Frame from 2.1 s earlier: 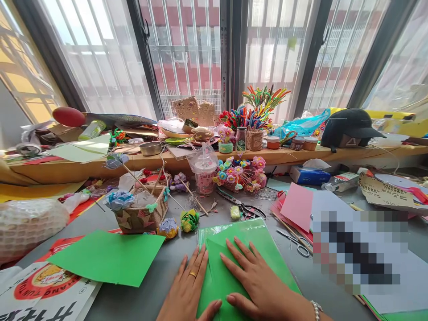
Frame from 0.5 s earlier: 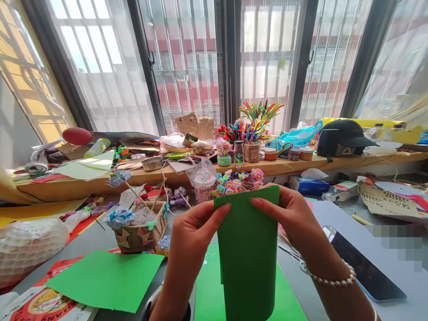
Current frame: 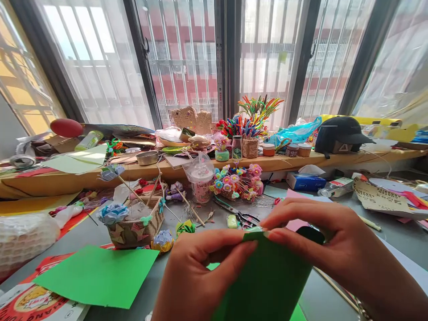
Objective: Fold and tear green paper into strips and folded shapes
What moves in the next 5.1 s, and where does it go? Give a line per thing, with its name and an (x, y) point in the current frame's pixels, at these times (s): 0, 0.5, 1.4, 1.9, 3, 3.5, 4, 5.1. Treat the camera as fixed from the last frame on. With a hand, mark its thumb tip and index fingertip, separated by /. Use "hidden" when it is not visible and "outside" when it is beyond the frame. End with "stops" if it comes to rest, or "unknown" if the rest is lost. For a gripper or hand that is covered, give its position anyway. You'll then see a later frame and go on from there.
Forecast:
folded green paper sheet: (264, 285) (279, 290) (281, 292) (280, 288) (244, 243) (238, 227) (246, 243) (252, 252)
left hand: (255, 243)/(259, 241) (262, 253)/(261, 260) (264, 248)/(276, 261) (260, 267)/(263, 270) (218, 202)/(217, 201) (208, 197)/(206, 195) (220, 208)/(220, 208) (207, 228)/(206, 230)
right hand: (271, 234)/(266, 232) (272, 241)/(277, 254) (269, 243)/(268, 247) (272, 234)/(272, 245) (260, 197)/(261, 166) (238, 210)/(233, 204) (247, 206)/(241, 196) (252, 227)/(254, 217)

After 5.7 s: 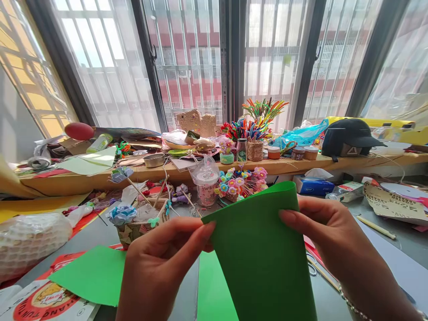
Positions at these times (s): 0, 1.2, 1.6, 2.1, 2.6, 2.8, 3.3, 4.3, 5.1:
folded green paper sheet: (264, 263) (258, 271) (258, 278) (259, 284) (257, 291) (258, 288) (257, 252) (256, 263) (261, 247)
left hand: (212, 232)/(210, 234) (216, 232)/(214, 234) (220, 241)/(220, 236) (227, 240)/(232, 242) (238, 234)/(249, 239) (228, 228)/(235, 232) (207, 205)/(199, 186) (229, 223)/(230, 220) (229, 215)/(230, 215)
right hand: (279, 217)/(271, 219) (282, 201)/(280, 208) (259, 222)/(258, 227) (252, 236)/(253, 242) (245, 242)/(246, 249) (245, 238)/(248, 246) (268, 199)/(268, 203) (270, 207)/(261, 196) (268, 207)/(259, 202)

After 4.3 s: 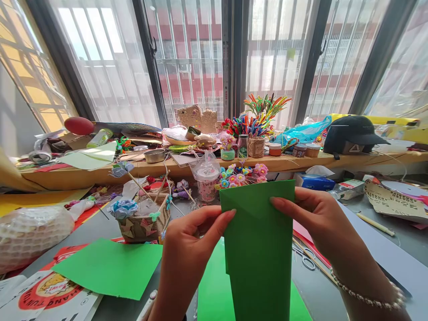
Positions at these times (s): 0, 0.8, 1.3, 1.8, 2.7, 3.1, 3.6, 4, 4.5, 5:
folded green paper sheet: (259, 257) (263, 241) (259, 224) (249, 211) (258, 190) (256, 190) (245, 201) (246, 234) (243, 227) (249, 241)
left hand: (231, 217)/(232, 214) (231, 209)/(232, 209) (228, 208)/(230, 207) (227, 204)/(225, 207) (252, 231)/(252, 238) (245, 228)/(240, 241) (237, 236)/(227, 246) (214, 261)/(210, 267) (210, 187)/(207, 182) (224, 203)/(221, 200)
right hand: (273, 202)/(264, 190) (271, 202)/(262, 197) (266, 204)/(260, 202) (260, 214)/(252, 209) (263, 199)/(259, 196) (270, 192)/(263, 193) (260, 197)/(257, 203) (263, 224)/(268, 233) (261, 213)/(258, 214) (266, 190)/(258, 187)

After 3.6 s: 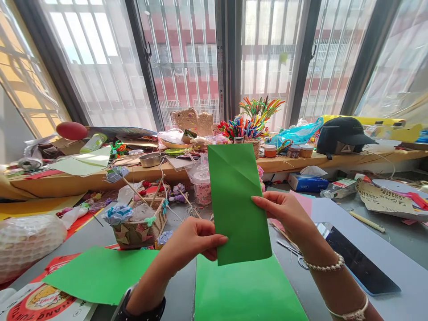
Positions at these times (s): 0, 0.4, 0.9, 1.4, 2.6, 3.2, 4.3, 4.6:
folded green paper sheet: (239, 204) (240, 236) (235, 229) (240, 243) (245, 257) (245, 245) (244, 258) (244, 258)
left hand: (231, 238)/(221, 249) (208, 264)/(205, 270) (203, 192)/(201, 187) (216, 207)/(213, 204) (223, 215)/(223, 216) (224, 217)/(223, 211) (217, 217)/(215, 220) (217, 216)/(216, 214)
right hand: (253, 199)/(251, 205) (256, 225)/(261, 235) (253, 216)/(251, 217) (256, 193)/(249, 190) (260, 207)/(256, 199) (260, 207)/(261, 203) (259, 211)/(260, 208) (259, 212)/(257, 208)

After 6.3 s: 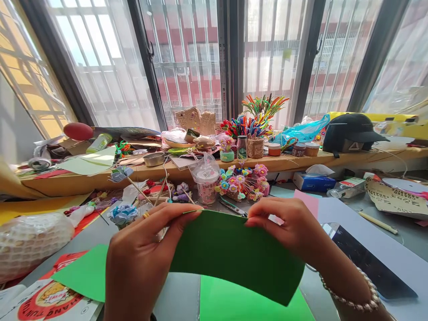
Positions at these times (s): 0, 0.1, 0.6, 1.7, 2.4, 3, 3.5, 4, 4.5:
folded green paper sheet: (231, 250) (228, 251) (184, 234) (215, 230) (263, 215) (256, 239) (248, 252) (241, 263) (243, 301)
left hand: (195, 212)/(199, 211) (189, 211)/(192, 207) (135, 206)/(138, 199) (169, 201)/(166, 199) (263, 252)/(267, 203) (228, 212)/(232, 210) (235, 211)/(234, 210) (239, 216)/(238, 225) (226, 263)/(218, 237)
right hand: (248, 220)/(249, 227) (250, 218)/(251, 225) (266, 196)/(267, 199) (267, 207)/(271, 213) (283, 176)/(279, 173) (282, 182)/(282, 183) (273, 188)/(276, 192) (269, 182)/(267, 187) (273, 307)/(262, 277)

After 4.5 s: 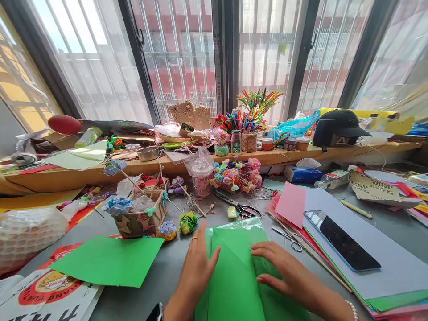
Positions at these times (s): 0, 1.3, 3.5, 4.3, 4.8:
folded green paper sheet: (233, 276) (237, 280) (234, 270) stops
left hand: (218, 246)/(211, 224) (242, 257)/(241, 234) (240, 260)/(243, 237) (222, 262)/(230, 240) (236, 274)/(236, 242)
right hand: (258, 279)/(250, 257) (252, 247)/(235, 235) (261, 285)/(242, 267) (266, 309)/(253, 267) (271, 243)/(266, 233)

